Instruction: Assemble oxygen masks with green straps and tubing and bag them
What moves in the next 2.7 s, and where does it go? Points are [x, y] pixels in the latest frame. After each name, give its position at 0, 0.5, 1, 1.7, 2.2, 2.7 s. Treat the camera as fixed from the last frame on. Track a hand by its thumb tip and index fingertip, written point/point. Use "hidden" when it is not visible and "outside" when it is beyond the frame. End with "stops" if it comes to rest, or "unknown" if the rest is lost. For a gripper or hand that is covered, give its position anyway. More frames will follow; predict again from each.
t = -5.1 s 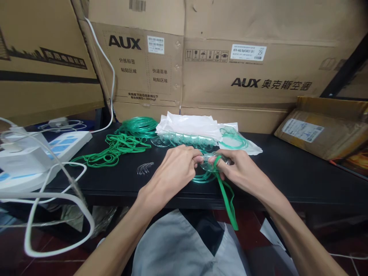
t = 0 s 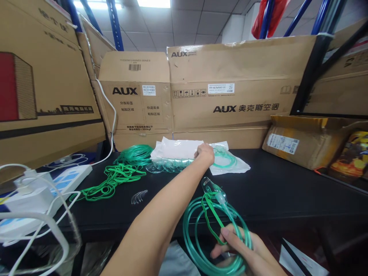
oxygen mask with coiled green tubing: [216, 226] [220, 225] [225, 226] [223, 226] [224, 228] [220, 208]
white and clear packaging bag: [183, 150] [171, 146] [191, 158] [190, 168] [197, 180] [193, 185]
left hand: [213, 159]/[209, 154] [189, 145]/[187, 145] [192, 167]/[195, 162] [200, 187]/[208, 175] [217, 207]/[226, 195] [223, 214]/[231, 202]
right hand: [225, 224]/[221, 240] [226, 219]/[228, 234] [235, 220]/[238, 231] [228, 216]/[231, 222] [225, 213]/[227, 218] [236, 211]/[232, 196]

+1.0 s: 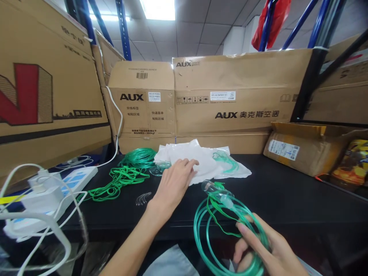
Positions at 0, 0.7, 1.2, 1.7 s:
oxygen mask with coiled green tubing: [227, 228] [225, 228] [226, 230] [222, 211]
white and clear packaging bag: [194, 162] [193, 171] [200, 182] [196, 188]
left hand: [195, 170]/[198, 166] [203, 190]/[211, 179] [219, 210]/[228, 198] [225, 216]/[232, 205]
right hand: [236, 222]/[240, 234] [229, 219]/[233, 225] [227, 216]/[229, 221] [237, 213]/[234, 200]

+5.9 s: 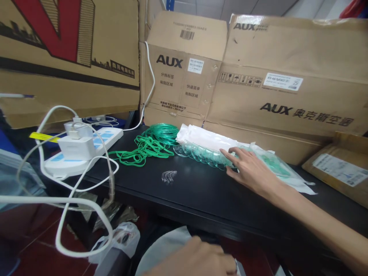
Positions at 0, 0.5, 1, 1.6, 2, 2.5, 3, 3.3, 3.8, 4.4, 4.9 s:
clear oxygen mask shell: [229, 161] [227, 188] [227, 191] [230, 192] [232, 191] [233, 193] [238, 187] [241, 181] [244, 180] [249, 180] [250, 182]
small metal nose clip: hidden hidden hidden [210, 183] [209, 181] [223, 186] [229, 177] [234, 171] [233, 169] [241, 172] [242, 174]
right hand: [230, 165]/[222, 150] [228, 198]/[217, 177] [228, 200]/[218, 178] [233, 198]/[226, 174] [236, 191]/[228, 179] [233, 191]/[225, 181] [240, 181]/[227, 177] [244, 174]/[231, 173] [246, 173]/[235, 173] [243, 179]/[236, 166] [241, 182]/[239, 173]

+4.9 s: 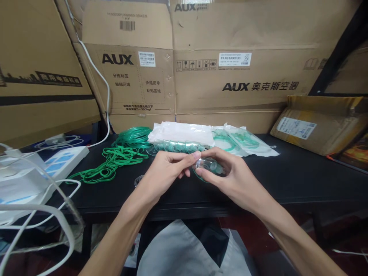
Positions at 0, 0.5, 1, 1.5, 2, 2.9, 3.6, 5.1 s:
clear oxygen mask shell: [208, 167] [211, 162] [208, 158] [214, 162] [212, 163] [212, 165] [205, 167] [197, 175]
small metal nose clip: [200, 162] [204, 157] [200, 152] [206, 155] [206, 155] [210, 156] [206, 157] [190, 171]
left hand: [200, 158]/[194, 174] [204, 157]/[202, 166] [202, 153]/[203, 158] [206, 157]/[206, 165] [207, 158]/[208, 151] [210, 161]/[206, 163] [206, 165]/[205, 163] [173, 155]/[172, 161]
right hand: [199, 169]/[196, 162] [202, 163]/[199, 150] [205, 158]/[201, 147] [214, 154]/[209, 153] [211, 157]/[213, 155] [215, 161]/[213, 162] [209, 166]/[210, 160] [195, 179]/[192, 166]

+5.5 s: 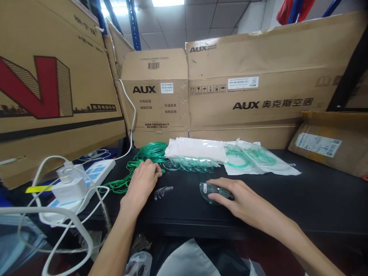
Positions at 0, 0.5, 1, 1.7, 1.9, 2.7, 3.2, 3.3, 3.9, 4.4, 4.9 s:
clear oxygen mask shell: [213, 192] [213, 192] [231, 188] [239, 184] [240, 188] [240, 188] [240, 188] [240, 188] [241, 184] [243, 178] [241, 177]
small metal nose clip: [205, 188] [204, 188] [221, 183] [230, 181] [231, 180] hidden hidden hidden [229, 179] [233, 173] [232, 173]
green elastic strap: [154, 169] [162, 144] [215, 162] [206, 211] [200, 210] [209, 186] [213, 184] [213, 186] [225, 204] [225, 206] [231, 201]
tangled green elastic straps: [131, 175] [148, 161] [148, 179] [169, 179] [162, 178] [168, 178] [152, 176] [149, 179] stops
left hand: [159, 172]/[159, 173] [166, 150]/[163, 149] [212, 178]/[211, 178] [175, 173]/[179, 173] [170, 190]/[175, 177] [172, 177]/[172, 179] [138, 161]/[136, 162] [133, 163]/[131, 158] [202, 182]/[212, 182] [201, 181]/[208, 179] [209, 180]/[210, 185]
right hand: [213, 197]/[207, 183] [212, 197]/[206, 184] [229, 189]/[223, 178] [223, 188]/[218, 180] [203, 217]/[204, 215] [227, 189]/[229, 194] [228, 191]/[230, 198] [226, 193]/[227, 199] [232, 181]/[232, 184] [239, 179]/[234, 169] [239, 178]/[236, 170]

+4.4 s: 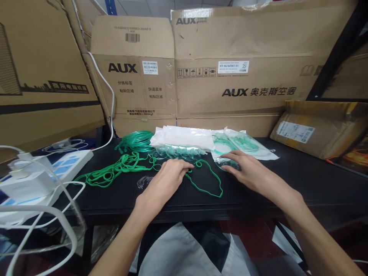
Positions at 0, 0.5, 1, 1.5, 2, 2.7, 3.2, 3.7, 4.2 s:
clear oxygen mask shell: [227, 164] [226, 163] [219, 158] [217, 157] [215, 158] [213, 159] [210, 159] [212, 163] [215, 167]
small metal nose clip: [219, 160] [218, 160] [213, 150] [213, 148] [211, 149] [209, 150] [203, 150] hidden hidden
green elastic strap: [210, 192] [215, 186] [221, 189] [220, 188] [221, 189] [221, 189] [220, 189] [218, 185] [221, 188]
left hand: [186, 169]/[194, 167] [194, 168]/[196, 172] [203, 167]/[207, 167] [204, 165]/[206, 170] [204, 165]/[204, 175] [208, 167]/[204, 180] [208, 163]/[209, 172] [207, 161]/[206, 175] [210, 166]/[211, 179]
right hand: [224, 166]/[220, 157] [224, 165]/[222, 157] [217, 159]/[216, 153] [218, 159]/[217, 152] [215, 160]/[214, 153] [214, 160]/[213, 153] [210, 163]/[206, 162] [214, 159]/[210, 165] [231, 143]/[230, 145]

